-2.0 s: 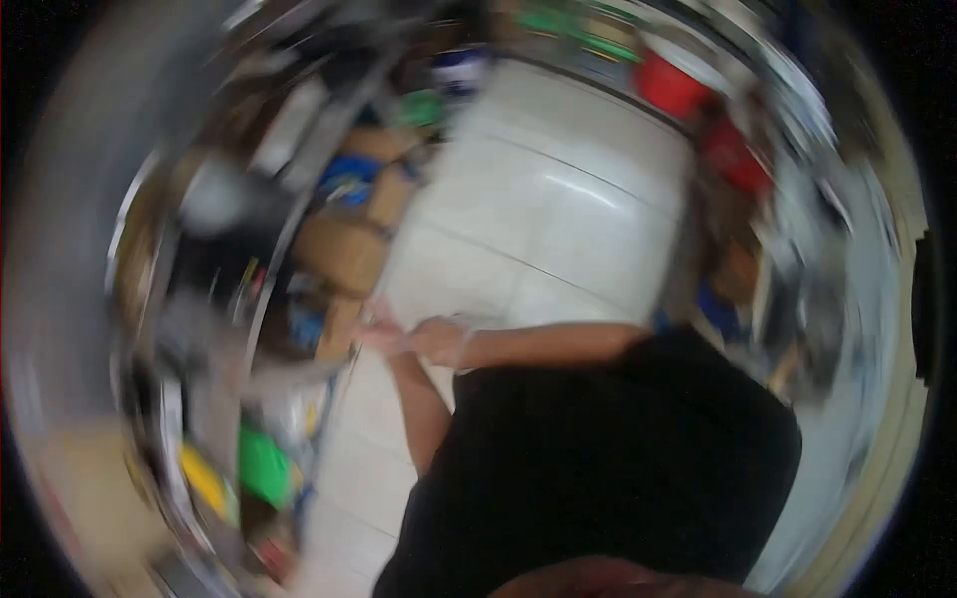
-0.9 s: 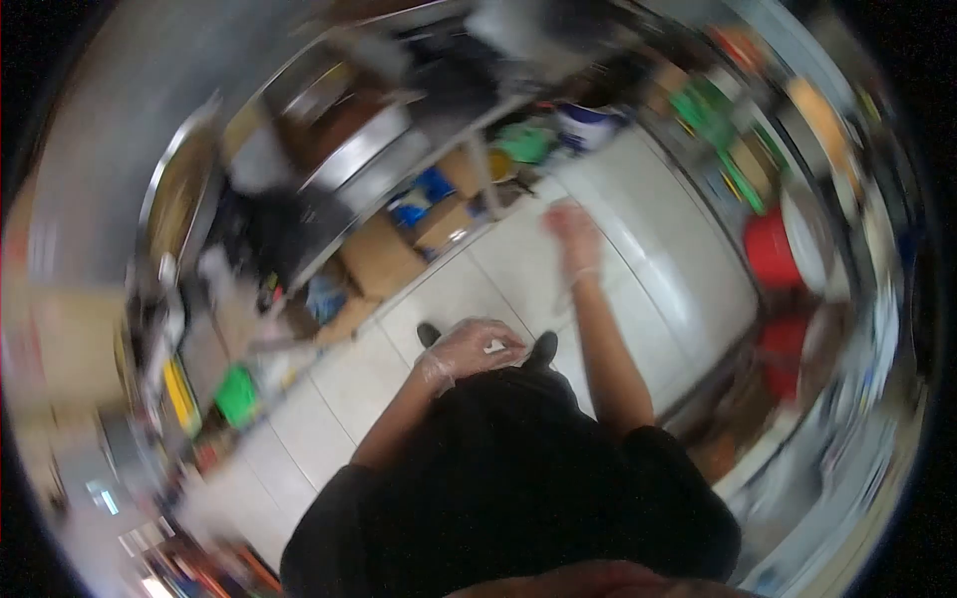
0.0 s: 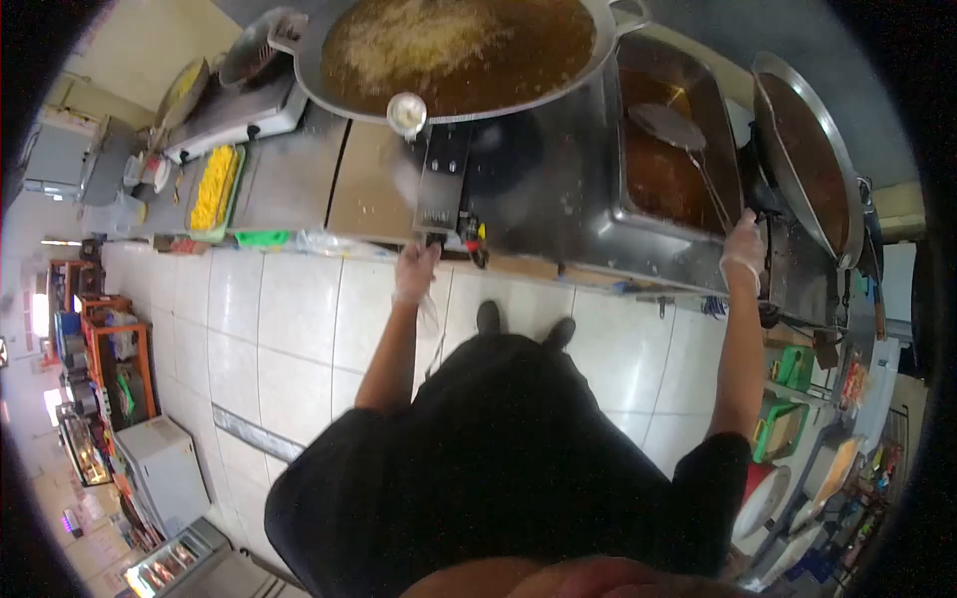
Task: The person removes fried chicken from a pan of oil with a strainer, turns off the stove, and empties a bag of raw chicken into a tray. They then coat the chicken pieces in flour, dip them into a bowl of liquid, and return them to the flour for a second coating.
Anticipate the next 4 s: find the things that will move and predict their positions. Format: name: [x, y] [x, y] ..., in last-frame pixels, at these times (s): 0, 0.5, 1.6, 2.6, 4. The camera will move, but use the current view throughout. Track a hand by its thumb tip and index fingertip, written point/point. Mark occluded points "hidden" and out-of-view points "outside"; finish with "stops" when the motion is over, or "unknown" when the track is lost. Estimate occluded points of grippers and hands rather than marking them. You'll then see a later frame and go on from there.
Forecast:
long-handled wire mesh strainer: [682, 138] [708, 125] [523, 33] [447, 6] [526, 20]
left hand: [437, 246]/[432, 254] [437, 257]/[432, 254] [423, 166]/[425, 144] [426, 376]/[426, 370] [417, 367]/[418, 361]
right hand: [741, 235]/[746, 221] [734, 255]/[742, 245] [597, 53]/[591, 52] [525, 13]/[530, 17] [613, 44]/[610, 43]

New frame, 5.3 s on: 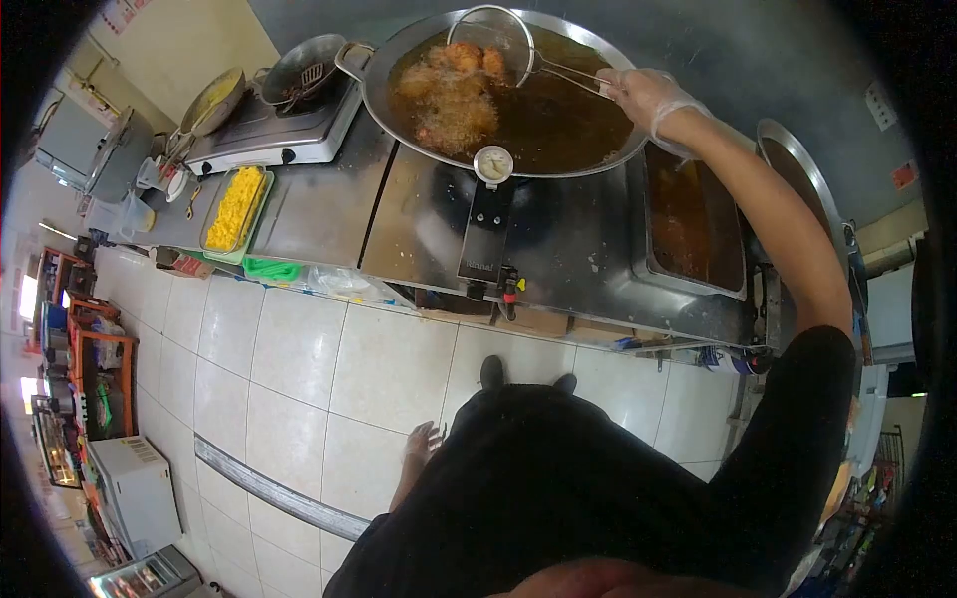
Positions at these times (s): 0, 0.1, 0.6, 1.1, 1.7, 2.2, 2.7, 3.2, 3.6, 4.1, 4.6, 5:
long-handled wire mesh strainer: [511, 52] [507, 48] [530, 39] [571, 76] [582, 53] [589, 47] [723, 200] [692, 222] stops
left hand: [434, 426]/[432, 419] [434, 425]/[432, 418] [436, 413]/[435, 407] [427, 397]/[430, 395] [435, 394]/[439, 391] [434, 378]/[440, 378] [461, 380]/[468, 377] [588, 421]/[581, 408] [636, 399]/[630, 394] [683, 353]/[673, 356] [756, 358]/[748, 358] [761, 351]/[755, 350]
right hand: [608, 85]/[602, 73] [622, 84]/[612, 73] [723, 108]/[699, 79] [668, 122]/[674, 141] [703, 84]/[704, 85] [711, 129]/[701, 132] [738, 331]/[747, 306] [770, 359]/[761, 358] [766, 353]/[764, 357] [769, 353]/[765, 356] [765, 417]/[757, 422] [736, 498]/[731, 499]

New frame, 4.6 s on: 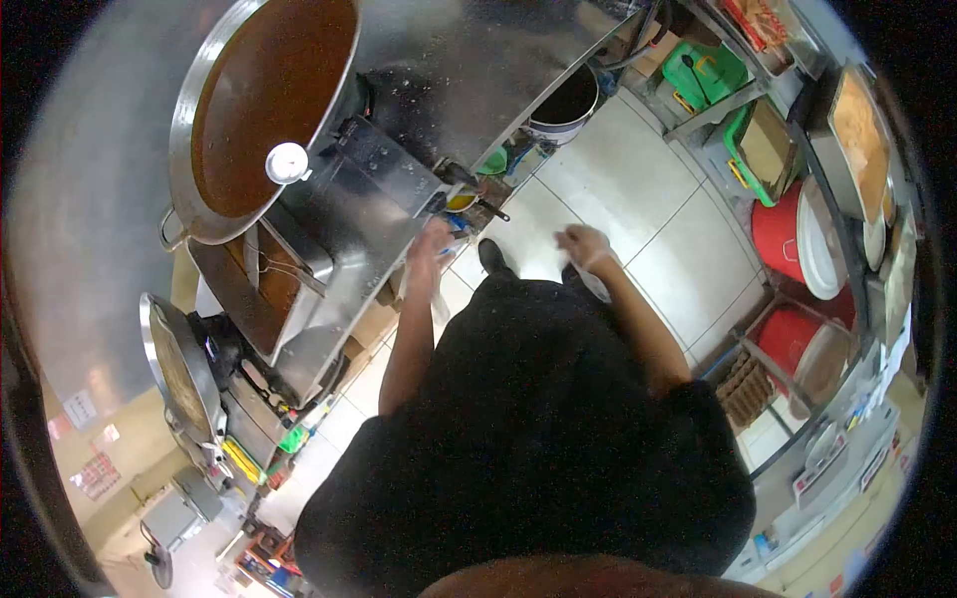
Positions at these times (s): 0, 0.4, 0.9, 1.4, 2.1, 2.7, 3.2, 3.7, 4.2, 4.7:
plastic bag of raw chicken with red lettering: [757, 21] [757, 21] [757, 21] [757, 21] [745, 19] [722, 3] outside [722, 3] [759, 3] [778, 9]
raw chicken piece: hidden hidden hidden [780, 55] [780, 55] [764, 35] [851, 74] [859, 82] hidden hidden
left hand: [428, 236]/[438, 230] [429, 216]/[440, 206] [477, 230]/[459, 220] [715, 75]/[704, 79] outside outside outside outside unknown
right hand: [557, 237]/[564, 242] [694, 287]/[695, 286] [712, 251]/[709, 263] [817, 144]/[814, 149] [860, 104]/[855, 101] [769, 41]/[768, 36] unknown

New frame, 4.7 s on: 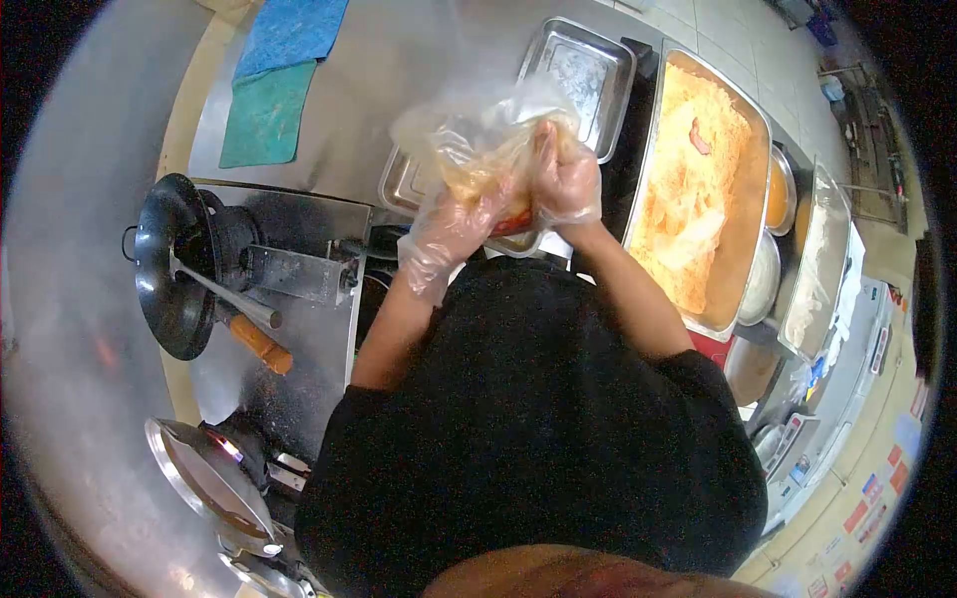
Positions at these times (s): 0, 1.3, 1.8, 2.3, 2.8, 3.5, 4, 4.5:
plastic bag of raw chicken with red lettering: [481, 157] [515, 250] [534, 159] [499, 196] [449, 221] [410, 255] [406, 247] [460, 206]
raw chicken piece: hidden hidden hidden hidden hidden [486, 179] [716, 129] hidden
left hand: [514, 187]/[511, 176] [476, 143]/[495, 148] [455, 185]/[487, 167] [445, 224]/[469, 180] [389, 253]/[409, 217] [338, 291]/[377, 247] [444, 248]/[395, 232] [379, 235]/[435, 196]
right hand: [535, 130]/[527, 147] [552, 223]/[530, 219] [653, 134]/[613, 108] [543, 217]/[543, 189] [544, 200]/[530, 174] [486, 190]/[511, 184] [711, 122]/[723, 135] [721, 131]/[707, 99]

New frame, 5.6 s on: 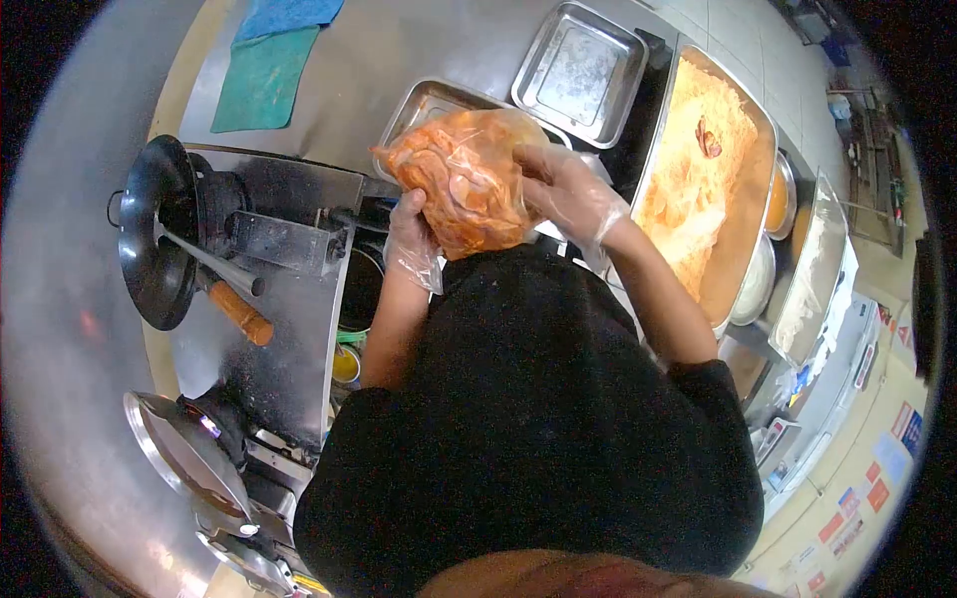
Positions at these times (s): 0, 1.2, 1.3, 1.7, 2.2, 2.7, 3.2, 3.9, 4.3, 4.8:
plastic bag of raw chicken with red lettering: [468, 179] [490, 175] [488, 171] [493, 162] [509, 153] [519, 143] [515, 162] [500, 176] [496, 175] [509, 173]
raw chicken piece: hidden hidden hidden hidden [571, 161] [814, 208] [757, 157] [745, 139] [761, 134] hidden
left hand: [419, 194]/[444, 157] [401, 188]/[452, 144] [389, 189]/[449, 140] [400, 164]/[454, 127] [415, 162]/[480, 128] [433, 161]/[473, 115] [432, 180]/[501, 140] [421, 207]/[471, 167] [439, 211]/[465, 176] [478, 211]/[491, 166]
right hand: [513, 182]/[506, 163] [537, 168]/[519, 143] [534, 168]/[530, 147] [530, 161]/[512, 129] [587, 152]/[576, 127] [827, 199]/[814, 179] [762, 144]/[755, 138] [762, 131]/[750, 133] [762, 128]/[758, 124] [754, 135]/[748, 126]

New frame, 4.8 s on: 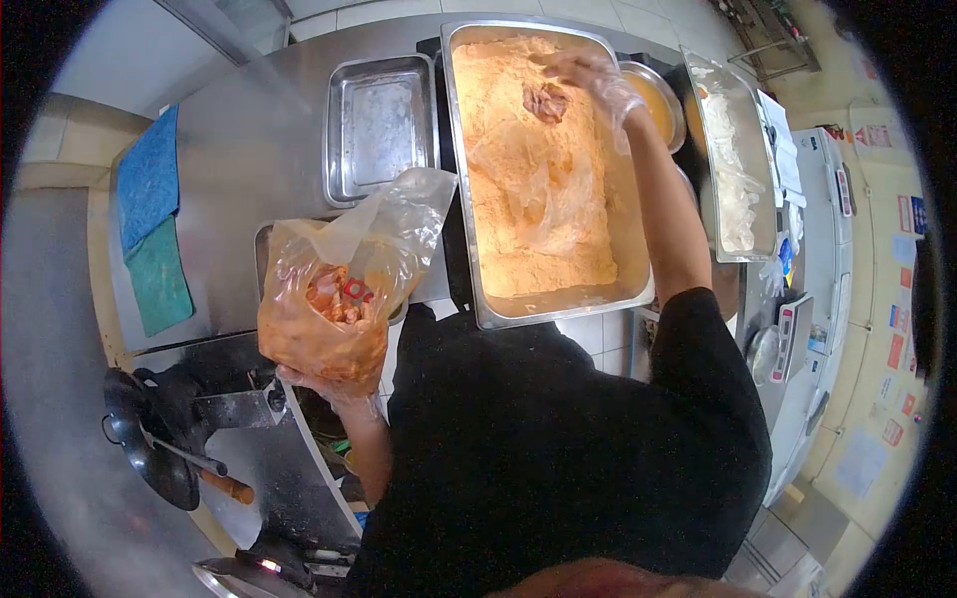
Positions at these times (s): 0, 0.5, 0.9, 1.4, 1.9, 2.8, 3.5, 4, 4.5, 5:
plastic bag of raw chicken with red lettering: [339, 292] [352, 273] [346, 285] [352, 268] [320, 280] [341, 301] [302, 360] [330, 398] [313, 368] [268, 315]
raw chicken piece: hidden hidden hidden [362, 269] [547, 99] [478, 135] hidden hidden hidden hidden
left hand: [340, 332]/[312, 306] [275, 333]/[312, 274] [271, 323]/[305, 264] [273, 312]/[307, 260] [334, 310]/[295, 293] [277, 342]/[304, 288] [302, 374]/[289, 356] [262, 427]/[274, 403] [270, 391]/[286, 393] [289, 362]/[291, 313]
right hand: [561, 77]/[553, 72] [440, 248]/[397, 240] [374, 273]/[348, 246] [377, 259]/[362, 251] [550, 93]/[547, 83] [396, 254]/[391, 229] [300, 363]/[318, 314] [357, 370]/[329, 353] [361, 353]/[345, 341] [233, 296]/[249, 265]

